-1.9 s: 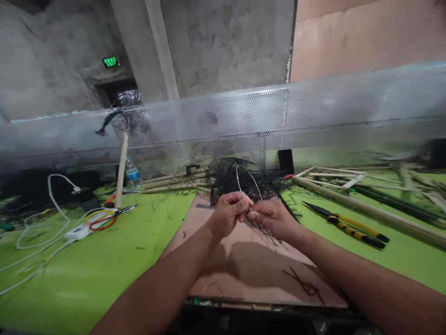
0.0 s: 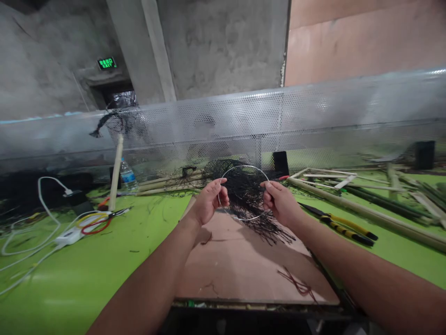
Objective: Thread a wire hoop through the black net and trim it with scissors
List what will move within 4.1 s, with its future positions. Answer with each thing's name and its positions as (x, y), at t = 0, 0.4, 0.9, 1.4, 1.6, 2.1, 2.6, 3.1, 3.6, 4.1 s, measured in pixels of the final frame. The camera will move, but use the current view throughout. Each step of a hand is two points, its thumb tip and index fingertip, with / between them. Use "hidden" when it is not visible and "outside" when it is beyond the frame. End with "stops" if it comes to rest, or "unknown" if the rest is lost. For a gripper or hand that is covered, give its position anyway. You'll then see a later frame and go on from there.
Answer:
silver wire hoop: (245, 193) (235, 194) (235, 197) (239, 215) (239, 216) (232, 202) (234, 204) (202, 228) (211, 249) (211, 238)
black net: (251, 200) (251, 200) (251, 200) (251, 200) (251, 200) (251, 200) (251, 200) (251, 200) (243, 194) (250, 190)
left hand: (221, 185)/(227, 183) (216, 181)/(219, 180) (213, 182)/(215, 183) (228, 189)/(232, 189) (229, 189)/(231, 190) (216, 182)/(218, 182) (217, 182)/(218, 181) (213, 200)/(212, 204) (227, 223)/(227, 224) (222, 215)/(218, 220)
right hand: (266, 183)/(263, 186) (264, 185)/(256, 186) (260, 189)/(257, 189) (254, 196)/(251, 195) (252, 197)/(247, 193) (256, 195)/(251, 192) (255, 195)/(251, 193) (247, 206)/(248, 213) (262, 221)/(256, 219) (287, 198)/(284, 193)

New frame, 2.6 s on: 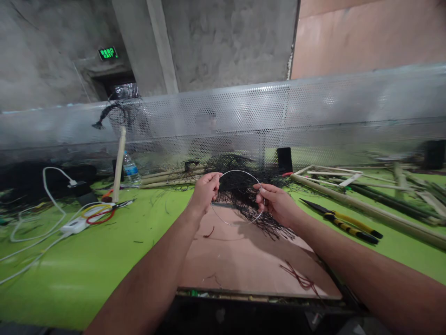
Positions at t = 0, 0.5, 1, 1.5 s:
silver wire hoop: (238, 198) (205, 222) (213, 242) (214, 231)
black net: (249, 198) (249, 198) (247, 189) (253, 185)
left hand: (220, 176)/(222, 176) (217, 194)/(215, 198) (229, 217)/(230, 218) (224, 209)/(221, 214)
right hand: (259, 190)/(255, 188) (251, 201)/(251, 207) (265, 217)/(258, 214) (291, 194)/(287, 189)

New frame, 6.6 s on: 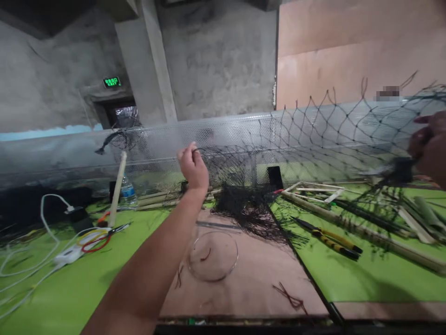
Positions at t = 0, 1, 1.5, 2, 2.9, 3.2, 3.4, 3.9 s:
black net: (328, 151) (314, 261) (313, 262) (323, 248) (339, 236) (349, 238) (347, 234) (355, 232)
left hand: (197, 152)/(197, 144) (264, 259)/(256, 254) (207, 241)/(205, 241) (229, 229)/(230, 213) (287, 185)/(297, 187) (292, 193)/(313, 203) (295, 198)/(303, 190) (302, 199)/(322, 214)

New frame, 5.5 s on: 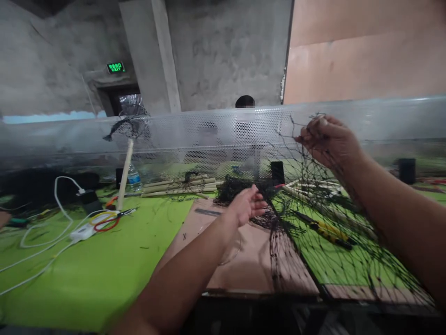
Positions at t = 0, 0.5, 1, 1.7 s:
black net: (328, 228) (306, 219) (284, 228) (275, 235)
right hand: (318, 121)/(323, 132) (300, 96)/(304, 108) (290, 164)/(291, 163) (248, 184)/(249, 185)

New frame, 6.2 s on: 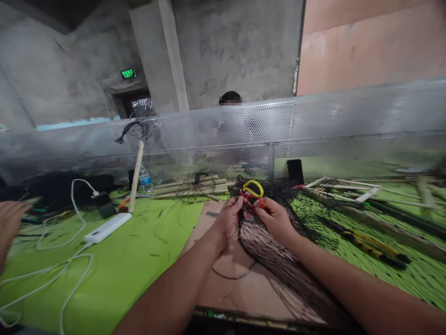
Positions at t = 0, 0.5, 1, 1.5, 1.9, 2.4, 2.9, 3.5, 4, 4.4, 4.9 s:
black net: (293, 256) (297, 263) (297, 252) (302, 262) (299, 261) (298, 266) stops
red and yellow scissors: (250, 194) (257, 210) (298, 186) (279, 199) (283, 199) (270, 212) (270, 215) stops
left hand: (243, 198)/(245, 200) (253, 205)/(254, 211) (232, 192)/(232, 193) (246, 198)/(248, 198) (240, 193)/(241, 193) stops
right hand: (255, 210)/(254, 210) (260, 213)/(254, 202) (287, 190)/(289, 173) (266, 202)/(272, 191) (270, 198)/(275, 190) (258, 217)/(260, 207) (257, 215)/(260, 213) (257, 215)/(260, 214) (255, 219)/(262, 220) (254, 220)/(268, 224) (254, 219)/(268, 225)

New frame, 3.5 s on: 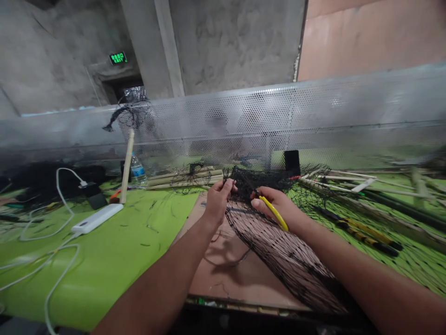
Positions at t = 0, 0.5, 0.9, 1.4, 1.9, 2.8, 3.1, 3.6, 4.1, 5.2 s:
right hand: (250, 203)/(254, 203) (248, 207)/(256, 209) (247, 208)/(262, 213) (248, 207)/(262, 214) (248, 206)/(264, 213) (247, 208)/(261, 212) (246, 211)/(263, 213) (247, 212)/(263, 216) (247, 212)/(264, 216) (247, 207)/(262, 214)

